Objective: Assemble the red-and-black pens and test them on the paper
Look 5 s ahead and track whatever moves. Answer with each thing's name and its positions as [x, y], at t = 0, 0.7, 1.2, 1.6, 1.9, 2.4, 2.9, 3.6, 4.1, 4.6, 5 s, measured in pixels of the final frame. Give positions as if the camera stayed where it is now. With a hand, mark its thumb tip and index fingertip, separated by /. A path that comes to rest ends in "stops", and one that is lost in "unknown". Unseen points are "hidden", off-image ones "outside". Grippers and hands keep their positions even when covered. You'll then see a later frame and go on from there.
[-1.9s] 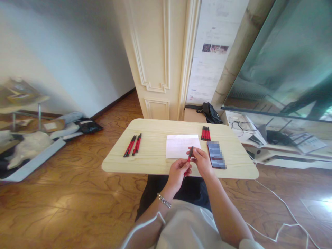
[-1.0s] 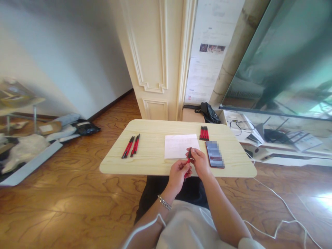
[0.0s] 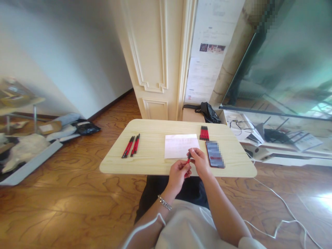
red-and-black pen: [188, 162] [188, 161] [188, 161] [178, 155] [181, 156] [199, 153] [198, 154] [195, 150] [200, 150] [195, 148] [193, 149]
left hand: [190, 164]/[189, 166] [190, 164]/[189, 166] [190, 164]/[189, 167] [181, 154]/[179, 153] [186, 157]/[184, 155] [170, 155]/[171, 153] [170, 156]/[171, 154] [178, 160]/[180, 157] stops
right hand: [192, 150]/[189, 152] [190, 150]/[188, 154] [191, 149]/[187, 152] [189, 156]/[184, 157] [192, 154]/[189, 155] [210, 142]/[205, 147] [208, 141]/[204, 147] [206, 140]/[205, 141] [211, 137]/[204, 143] [191, 146]/[194, 146] [186, 151]/[186, 151]

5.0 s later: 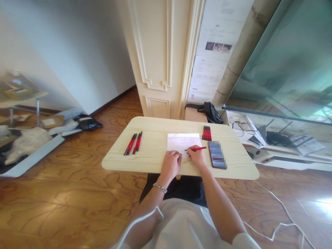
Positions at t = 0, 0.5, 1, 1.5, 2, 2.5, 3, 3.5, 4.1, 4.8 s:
red-and-black pen: [196, 149] [197, 149] [205, 149] [205, 153] [196, 144] [192, 154] [210, 133] stops
left hand: [181, 157]/[184, 156] [181, 157]/[184, 156] [181, 157]/[184, 157] [181, 157]/[183, 156] [191, 158]/[190, 152] [191, 151]/[190, 155] [191, 150]/[189, 148] [176, 153]/[174, 152] stops
right hand: [188, 150]/[189, 150] [189, 150]/[189, 150] [203, 142]/[202, 142] [216, 142]/[209, 148] [208, 144]/[206, 144] [194, 159]/[193, 158] [210, 137]/[210, 137] [212, 135]/[214, 136] stops

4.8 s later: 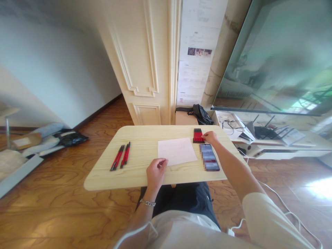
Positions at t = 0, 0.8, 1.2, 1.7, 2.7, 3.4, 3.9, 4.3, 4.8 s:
red-and-black pen (barrel): [124, 156] [124, 156] [124, 156] [125, 153] [179, 157] [179, 160] [179, 160] [179, 159] [174, 165]
left hand: [167, 161]/[166, 160] [151, 161]/[150, 160] [127, 160]/[126, 162] [129, 159]/[126, 162] [178, 167]/[179, 171] [166, 163]/[167, 164] [166, 164]/[168, 164] [166, 164]/[168, 165] [175, 162]/[178, 166]
right hand: [202, 136]/[203, 137] [200, 134]/[200, 137] [185, 156]/[185, 157] [185, 157]/[185, 159] [179, 156]/[178, 156] [186, 153]/[185, 155] [181, 153]/[180, 152] [174, 153]/[179, 152] [175, 154]/[173, 158]

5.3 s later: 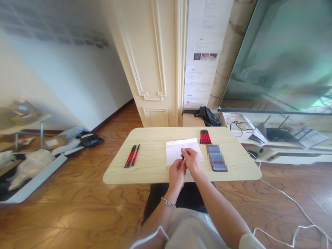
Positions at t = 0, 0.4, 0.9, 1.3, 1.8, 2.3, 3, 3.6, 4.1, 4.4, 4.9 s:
red-and-black pen (barrel): [183, 163] [184, 169] [184, 171] [184, 172] [184, 172] [184, 173] [182, 173] [177, 176] [181, 176] stops
left hand: [186, 160]/[186, 165] [186, 161]/[188, 165] [186, 162]/[189, 165] [186, 162]/[189, 165] [186, 162]/[188, 163] [186, 163]/[188, 162] [185, 163]/[186, 162] [178, 166]/[179, 165] [182, 164]/[184, 164] stops
right hand: [183, 149]/[182, 154] [187, 149]/[183, 152] [184, 151]/[183, 153] [184, 152]/[183, 154] [185, 152]/[182, 154] [184, 153]/[183, 155] [183, 150]/[182, 151] [178, 153]/[180, 154] [180, 156]/[180, 159] [183, 149]/[186, 154] [183, 151]/[186, 156]

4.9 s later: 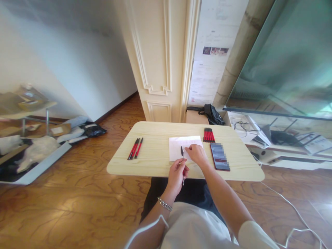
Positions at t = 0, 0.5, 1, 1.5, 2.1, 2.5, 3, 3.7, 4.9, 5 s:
red-and-black pen (barrel): [184, 173] [187, 176] [184, 173] [186, 173] [189, 176] [187, 174] [188, 167] [197, 151] stops
thin ink refill: [184, 156] [193, 147] [189, 149] stops
left hand: [186, 161]/[186, 161] [190, 164]/[192, 163] [186, 163]/[188, 161] [188, 162]/[185, 157] [191, 164]/[189, 159] [188, 162]/[188, 161] [188, 161]/[186, 157] [185, 159]/[182, 156] [173, 156]/[172, 156] [173, 156]/[173, 156]
right hand: [187, 147]/[189, 152] [193, 144]/[191, 148] [188, 148]/[189, 149] [189, 160]/[186, 168] [193, 153]/[192, 153] [192, 150]/[191, 151] [190, 164]/[189, 164] [197, 150]/[196, 149] [205, 152]/[202, 156] [203, 150]/[200, 153]

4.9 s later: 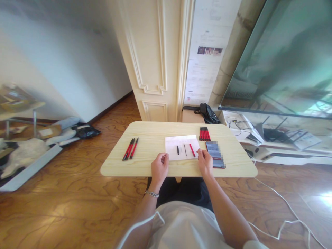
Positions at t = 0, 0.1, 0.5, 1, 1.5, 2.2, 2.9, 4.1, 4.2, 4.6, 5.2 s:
red-and-black pen (barrel): [192, 150] [192, 150] [192, 150] [184, 156] [176, 156] [178, 157] stops
thin ink refill: [185, 149] [185, 149] [185, 149] [185, 149] [185, 149] [185, 149] hidden [186, 143] [188, 141] [185, 144] [185, 149]
left hand: [169, 156]/[168, 156] [169, 156]/[169, 156] [170, 157]/[170, 157] [180, 158]/[180, 155] [180, 157]/[181, 155] [182, 158]/[182, 156] [183, 159]/[183, 157] stops
right hand: [201, 150]/[197, 155] [199, 149]/[196, 152] [189, 146]/[192, 148] [185, 149]/[184, 150] [191, 148]/[190, 148] [187, 147]/[184, 146] [183, 152]/[182, 150] [186, 145]/[186, 144] [188, 141]/[187, 139] [184, 146]/[184, 145] [184, 152]/[185, 153]

